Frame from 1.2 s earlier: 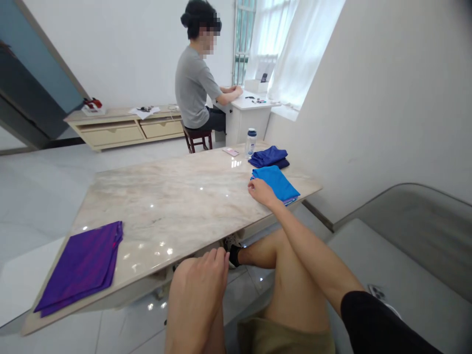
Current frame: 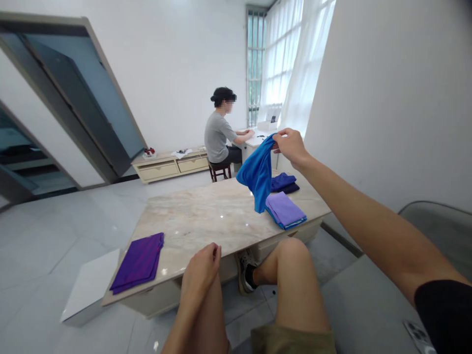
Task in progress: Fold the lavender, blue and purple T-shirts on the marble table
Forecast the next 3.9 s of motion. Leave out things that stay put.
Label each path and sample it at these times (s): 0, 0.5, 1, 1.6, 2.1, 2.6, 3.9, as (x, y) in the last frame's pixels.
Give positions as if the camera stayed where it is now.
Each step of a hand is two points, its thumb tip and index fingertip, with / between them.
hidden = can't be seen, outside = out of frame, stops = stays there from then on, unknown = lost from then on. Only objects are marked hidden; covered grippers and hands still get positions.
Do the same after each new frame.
bright blue T-shirt with white logos: (257, 173) (223, 241) (215, 211) (213, 209) (197, 182) (212, 221) (215, 233)
left hand: (217, 247)/(218, 255) (204, 236)/(196, 225) (161, 209)/(155, 214) (101, 186)/(100, 190) (119, 146)/(119, 148) (174, 237)/(170, 247) (201, 272)/(198, 267)
right hand: (270, 137)/(274, 136) (232, 127)/(237, 134) (247, 143)/(248, 150) (272, 123)/(273, 129) (257, 109)/(259, 116) (245, 223)/(253, 232) (241, 252)/(240, 253)

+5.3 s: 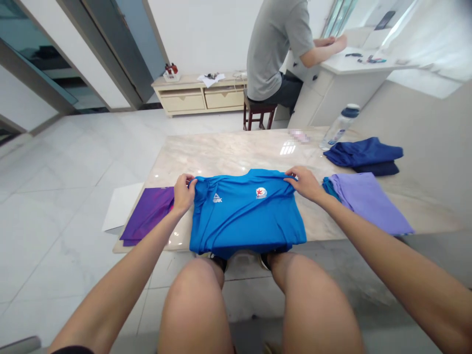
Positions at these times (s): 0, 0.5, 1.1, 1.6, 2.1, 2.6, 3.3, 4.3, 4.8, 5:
bright blue T-shirt with white logos: (246, 212) (248, 234) (247, 229) (249, 239) (291, 331) outside outside (227, 293) (237, 278) (244, 280)
left hand: (196, 181)/(194, 182) (196, 226)/(192, 224) (228, 223)/(222, 221) (214, 220)/(214, 216) unknown
right hand: (284, 179)/(284, 178) (304, 223)/(302, 222) (262, 216)/(265, 213) (289, 206)/(287, 202) unknown

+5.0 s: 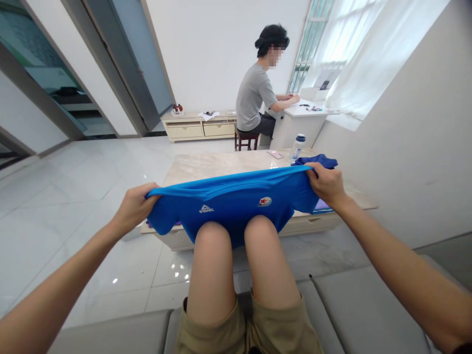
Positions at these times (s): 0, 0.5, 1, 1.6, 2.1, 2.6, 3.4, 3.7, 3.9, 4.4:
bright blue T-shirt with white logos: (235, 204) (238, 199) (235, 201) (238, 195) (237, 195) (240, 201) (244, 200) (242, 203) (242, 203) (241, 208)
left hand: (163, 192)/(157, 202) (187, 175)/(181, 184) (199, 166)/(194, 170) (223, 192)/(221, 184) (218, 204)/(213, 196) unknown
right hand: (304, 168)/(302, 166) (292, 166)/(298, 173) (264, 157)/(270, 160) (253, 189)/(252, 180) (257, 200)/(257, 192) (282, 237)/(278, 227) (282, 227)/(287, 237) (291, 235)/(294, 237) (278, 205)/(276, 205) (253, 185)/(250, 184)

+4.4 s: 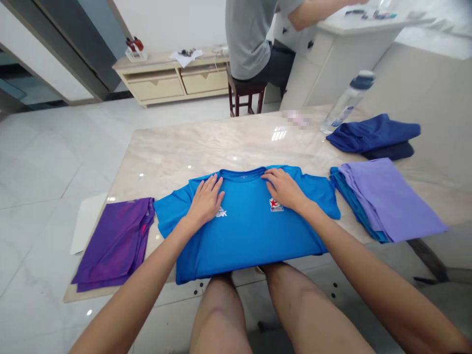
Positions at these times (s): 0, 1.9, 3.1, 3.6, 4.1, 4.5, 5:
left hand: (223, 193)/(223, 179) (218, 216)/(218, 200) (217, 216)/(218, 200) (205, 228)/(212, 218) unknown

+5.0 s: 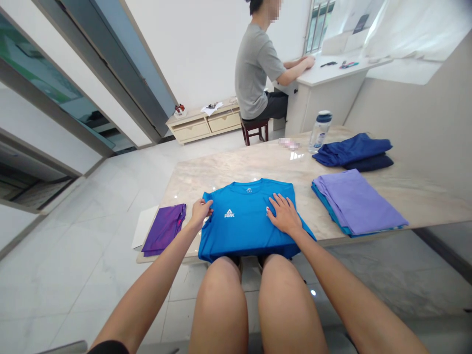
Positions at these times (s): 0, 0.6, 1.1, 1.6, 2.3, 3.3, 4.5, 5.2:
bright blue T-shirt with white logos: (251, 220) (251, 220) (254, 222) (249, 223) (243, 220) (246, 227) (243, 206) (242, 206)
left hand: (215, 200)/(207, 204) (224, 202)/(221, 198) (226, 200)/(222, 194) (210, 193)/(208, 192) (196, 206)/(197, 209) (206, 217)/(200, 223) (209, 229)/(213, 224) (212, 232)/(215, 233)
right hand: (268, 209)/(268, 198) (269, 209)/(268, 201) (279, 189)/(285, 181) (279, 184)/(277, 180) (286, 192)/(282, 192) (285, 209)/(293, 212) (270, 223)/(263, 219) (283, 219)/(279, 220)

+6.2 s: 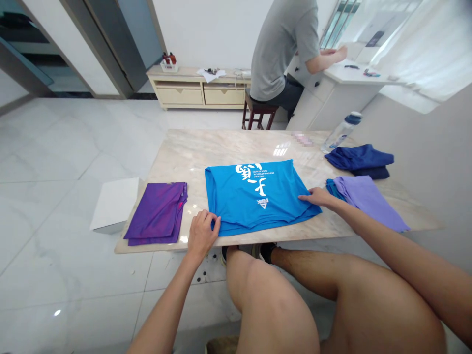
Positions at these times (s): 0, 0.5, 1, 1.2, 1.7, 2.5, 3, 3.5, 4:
bright blue T-shirt with white logos: (257, 198) (250, 198) (235, 201) (237, 202) (240, 201) (237, 200) stops
left hand: (218, 218)/(216, 223) (213, 217)/(215, 221) (212, 217)/(215, 224) (210, 213)/(212, 215) (231, 193)/(227, 191) (250, 212)/(248, 207) (252, 207)/(254, 200) (223, 212)/(221, 225) (206, 218)/(208, 227)
right hand: (297, 196)/(305, 198) (292, 185)/(294, 186) (223, 201)/(227, 199) (249, 187)/(247, 182) (255, 177)/(255, 167) (255, 178)/(246, 167) (257, 169)/(252, 166) (217, 165)/(217, 165) (228, 165)/(221, 162)

